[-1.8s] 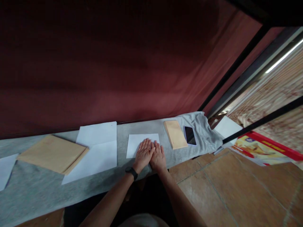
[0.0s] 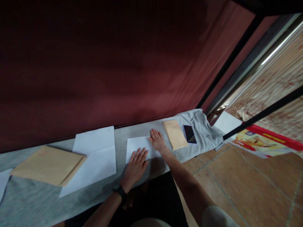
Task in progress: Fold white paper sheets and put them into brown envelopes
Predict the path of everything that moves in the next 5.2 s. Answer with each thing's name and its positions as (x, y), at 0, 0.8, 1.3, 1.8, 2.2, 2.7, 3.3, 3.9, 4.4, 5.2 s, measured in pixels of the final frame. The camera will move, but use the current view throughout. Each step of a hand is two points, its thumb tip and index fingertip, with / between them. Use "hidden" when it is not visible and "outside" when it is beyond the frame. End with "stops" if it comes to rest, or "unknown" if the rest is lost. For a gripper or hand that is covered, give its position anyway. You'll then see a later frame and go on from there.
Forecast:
left hand: (147, 162)/(149, 152) (144, 174)/(146, 162) (144, 147)/(144, 138) (142, 163)/(141, 152) (140, 168)/(137, 155) (145, 163)/(143, 149) unknown
right hand: (149, 138)/(150, 131) (149, 167)/(146, 157) (148, 168)/(146, 158) (148, 165)/(148, 154) (158, 150)/(159, 145) (155, 145)/(156, 149) (160, 147)/(161, 144) (161, 146)/(161, 143) (149, 158)/(149, 148) (150, 149)/(151, 141)

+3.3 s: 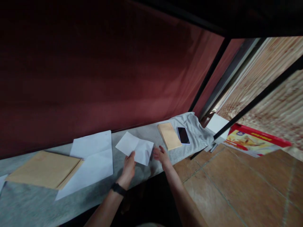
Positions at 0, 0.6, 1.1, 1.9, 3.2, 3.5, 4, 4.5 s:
right hand: (155, 148)/(156, 145) (157, 147)/(156, 144) (145, 159)/(145, 149) (146, 150)/(147, 144) (145, 159)/(148, 149) (151, 161)/(154, 151) (154, 172)/(152, 159) (151, 170)/(150, 157)

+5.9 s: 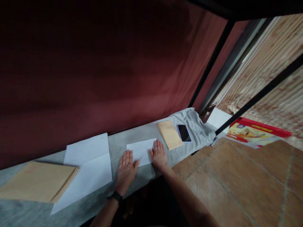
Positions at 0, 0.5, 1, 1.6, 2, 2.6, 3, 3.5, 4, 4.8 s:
folded white paper sheet: (143, 153) (143, 153) (144, 153) (143, 155) (139, 157) stops
left hand: (138, 161)/(131, 152) (136, 158)/(132, 150) (133, 147)/(133, 144) (131, 149)/(130, 149) (124, 159)/(124, 159) (128, 170)/(124, 168) (130, 168)/(130, 161) (144, 151)/(144, 143) (127, 179)/(130, 167) (129, 178)/(137, 167)
right hand: (150, 151)/(155, 142) (145, 170)/(146, 159) (146, 170)/(146, 159) (149, 170)/(148, 159) (151, 173)/(146, 160) (152, 169)/(143, 161) (152, 173)/(144, 163) (150, 175)/(144, 163) (151, 173)/(145, 163) (145, 162)/(141, 156)

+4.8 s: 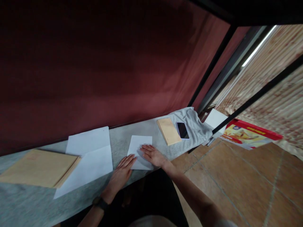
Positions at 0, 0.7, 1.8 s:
left hand: (128, 169)/(137, 159) (132, 163)/(136, 159) (136, 145)/(141, 141)
right hand: (145, 156)/(141, 150) (154, 157)/(149, 150) (159, 152)/(159, 145)

